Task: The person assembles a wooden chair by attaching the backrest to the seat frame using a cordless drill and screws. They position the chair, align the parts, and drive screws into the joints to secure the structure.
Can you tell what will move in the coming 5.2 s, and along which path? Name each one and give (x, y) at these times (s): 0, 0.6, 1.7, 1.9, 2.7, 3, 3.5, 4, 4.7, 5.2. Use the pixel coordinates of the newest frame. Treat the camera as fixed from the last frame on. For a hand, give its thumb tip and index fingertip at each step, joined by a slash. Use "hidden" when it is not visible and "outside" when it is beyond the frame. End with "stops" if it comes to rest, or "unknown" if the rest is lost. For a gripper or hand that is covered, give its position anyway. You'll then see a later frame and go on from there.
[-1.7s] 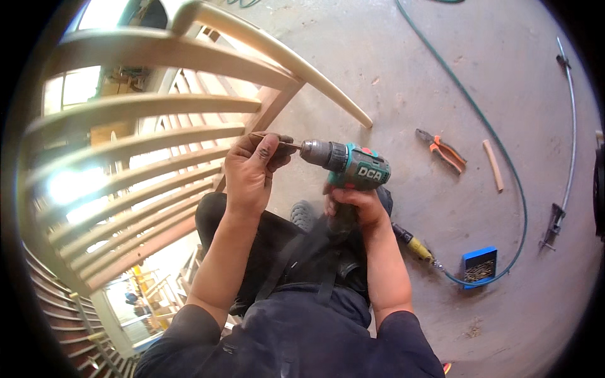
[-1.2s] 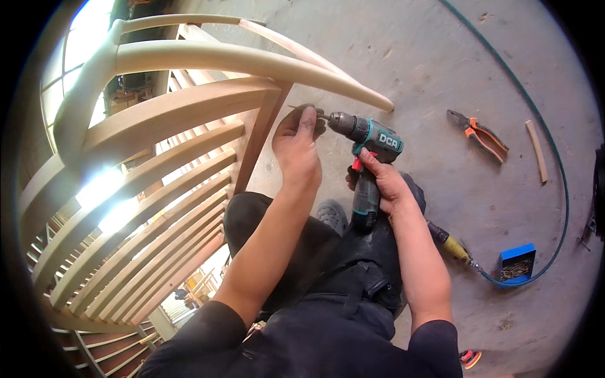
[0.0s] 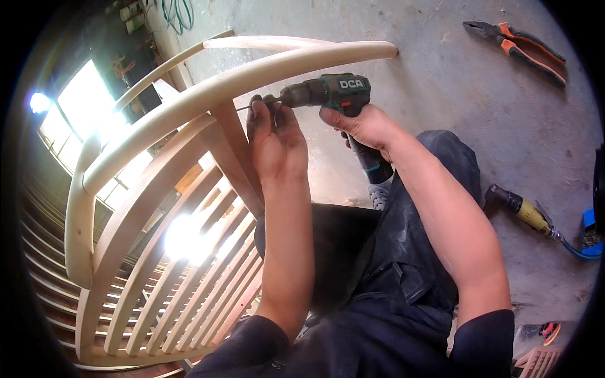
teal cordless drill: (342, 96) (327, 94) (284, 106) (275, 122) (279, 122) (265, 141) (262, 157) (264, 149) (278, 114) (280, 104)
slatted wooden armchair: (180, 194) (180, 194) (180, 194) (180, 194) (180, 194) (168, 235) (178, 251) (177, 236) (181, 207) (174, 202)
left hand: (255, 108)/(255, 102) (244, 107)/(243, 100) (210, 208)/(186, 198) (229, 216)/(198, 203) (211, 213)/(178, 202) (144, 233)/(135, 218) (137, 243)/(122, 224) (136, 236)/(122, 204) (142, 197)/(134, 157) (139, 185)/(137, 146)
right hand: (317, 115)/(337, 128) (305, 114)/(323, 123) (274, 126)/(288, 131) (270, 141)/(279, 147) (275, 142)/(277, 149) (269, 158)/(273, 166) (262, 178)/(265, 176) (272, 170)/(269, 169) (280, 136)/(282, 139) (281, 128)/(283, 129)

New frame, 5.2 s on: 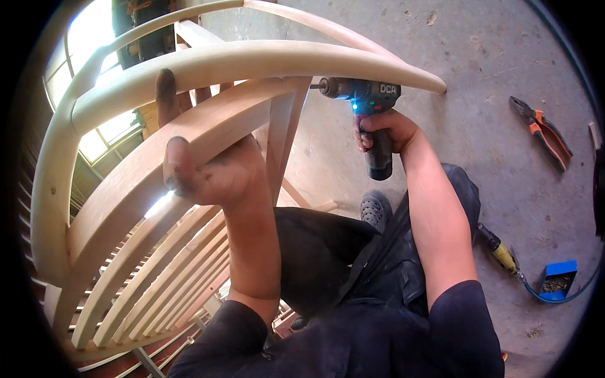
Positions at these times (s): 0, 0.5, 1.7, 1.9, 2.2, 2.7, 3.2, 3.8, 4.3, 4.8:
teal cordless drill: (371, 98) (371, 93) (368, 94) (366, 92) (354, 106) (382, 144) (472, 153) (501, 159) (408, 268) (366, 299)
slatted wooden armchair: (170, 175) (186, 141) (188, 152) (189, 156) (182, 183) (219, 167) (241, 172) (288, 183) (250, 194) (250, 194)
left hand: (171, 153)/(166, 73) (184, 118)/(183, 57) (180, 118)/(191, 61) (178, 123)/(187, 64) (148, 161)/(151, 103) (175, 200)/(182, 191) (147, 287)/(137, 235) (168, 315)/(154, 292) (258, 345)/(256, 341) (245, 376)/(237, 372)
right hand: (365, 125)/(359, 125) (370, 116)/(364, 113) (359, 115)/(354, 113) (357, 114)/(351, 110) (340, 127)/(327, 129) (349, 177)/(349, 180) (448, 199)/(468, 179) (508, 202)/(515, 170) (401, 294)/(418, 280) outside

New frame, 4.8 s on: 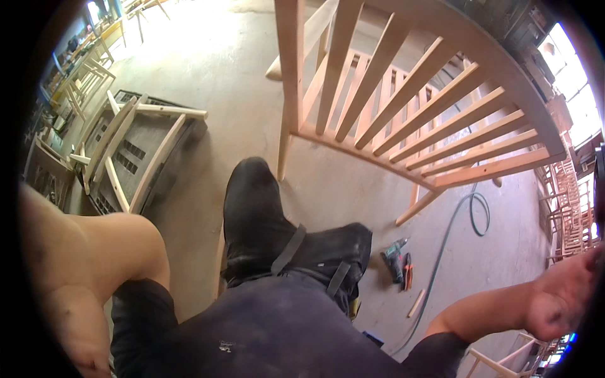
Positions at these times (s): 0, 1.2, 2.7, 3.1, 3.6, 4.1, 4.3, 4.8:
slatted wooden armchair: (397, 118) (397, 118) (431, 166) (428, 181) (413, 191) (419, 197) (400, 210) (414, 187)
left hand: (105, 292)/(68, 203) (291, 145)/(278, 80) (369, 177)/(343, 122) (361, 168)/(342, 126) (325, 108)/(346, 117) (324, 132)/(331, 140) (303, 153)/(313, 156) (316, 106)/(340, 118)
right hand: (568, 265)/(579, 247) (525, 174)/(534, 156) (540, 156)/(540, 150) (521, 140)/(534, 134) (376, 149)/(426, 146) (347, 166)/(374, 155) (317, 198)/(342, 186) (363, 148)/(378, 130)

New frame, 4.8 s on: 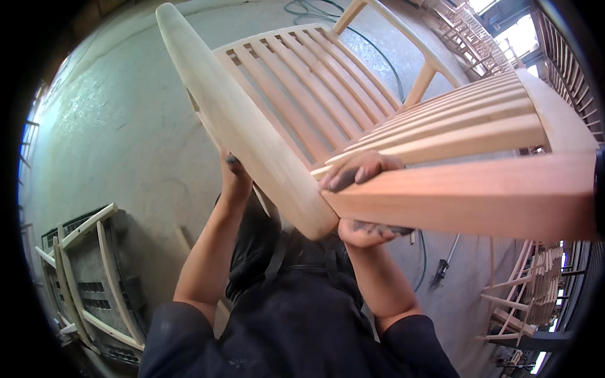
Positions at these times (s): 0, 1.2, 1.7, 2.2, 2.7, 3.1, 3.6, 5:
slatted wooden armchair: (364, 142) (330, 99) (329, 107) (336, 105) (334, 94) (331, 104) (359, 149) (368, 141)
left hand: (223, 159)/(258, 141) (274, 191)/(222, 142) (287, 201)/(225, 157) (283, 195)/(238, 152) (265, 190)/(220, 143) (276, 198)/(223, 146) (305, 216)/(251, 169) (320, 213)/(265, 166)
right hand: (385, 243)/(363, 167) (301, 153)/(280, 139) (297, 168)/(282, 151) (302, 164)/(285, 146) (294, 163)/(284, 149) (293, 167)/(283, 152) (310, 181)/(300, 166) (320, 181)/(311, 167)

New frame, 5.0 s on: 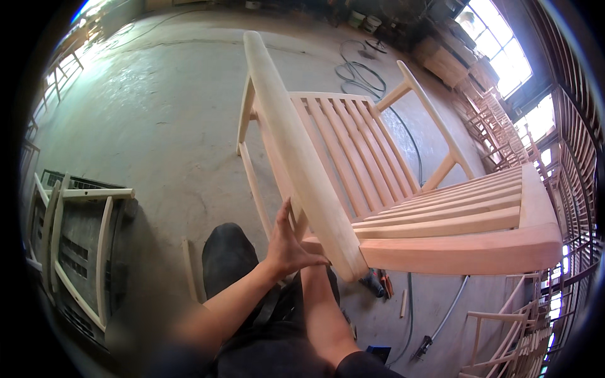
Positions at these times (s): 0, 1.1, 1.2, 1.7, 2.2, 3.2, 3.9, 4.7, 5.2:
teal cordless drill: (378, 267) (378, 267) (378, 267) (378, 267) (378, 267) (378, 267) (378, 267) (379, 317) (374, 318)
slatted wooden armchair: (388, 203) (366, 178) (356, 162) (351, 144) (340, 104) (412, 160) stops
long metal screw: hidden hidden hidden hidden hidden (365, 360) (281, 306) (333, 257) (336, 261)
left hand: (326, 261)/(286, 199) (307, 230)/(268, 177) (293, 225)/(254, 174) (271, 213)/(244, 164) (204, 144)/(178, 101) (175, 211)/(166, 192) (280, 296)/(279, 297) (325, 251)/(326, 251) (339, 260)/(338, 255)
right hand: (330, 233)/(324, 217) (317, 216)/(311, 198) (312, 210)/(304, 191) (300, 200)/(290, 183) (325, 244)/(322, 242) (361, 358)/(365, 360) (346, 294)/(368, 273) (349, 327)/(354, 316) (350, 325)/(356, 318)

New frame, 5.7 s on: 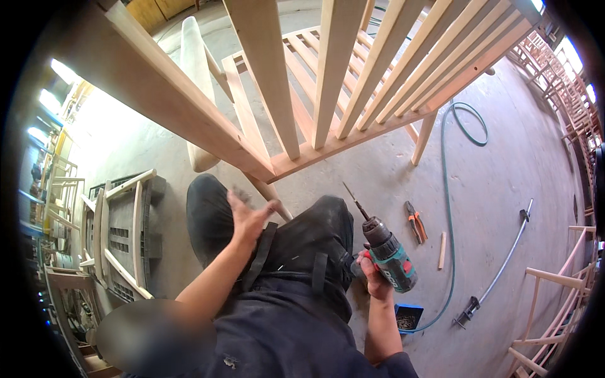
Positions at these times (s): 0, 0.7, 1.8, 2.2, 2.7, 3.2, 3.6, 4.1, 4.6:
teal cordless drill: (388, 257) (277, 365) (314, 249) (300, 226) (350, 197) (384, 75) (327, 175) (299, 173) (273, 174)
slatted wooden armchair: (317, 99) (243, 183) (300, 125) (286, 137) (293, 119) (289, 60) (297, 43) (294, 30) (306, 23)
long metal screw: (348, 190) (274, 296) (295, 187) (366, 189) (399, 126) outside (317, 82) (265, 83) (254, 92)
left hand: (278, 204)/(243, 188) (214, 256)/(174, 232) (236, 193)/(224, 184) (243, 202)/(226, 186) (250, 202)/(232, 184) (234, 132)/(195, 114) (211, 73)/(187, 75) (205, 38)/(184, 56) (219, 29)/(198, 40)
right hand: (361, 262)/(365, 250) (278, 355)/(291, 342) (302, 252)/(310, 235) (294, 227)/(284, 211) (331, 203)/(322, 178) (349, 79)/(327, 44) (292, 179)/(300, 151) (270, 176)/(274, 162) (265, 167)/(268, 165)

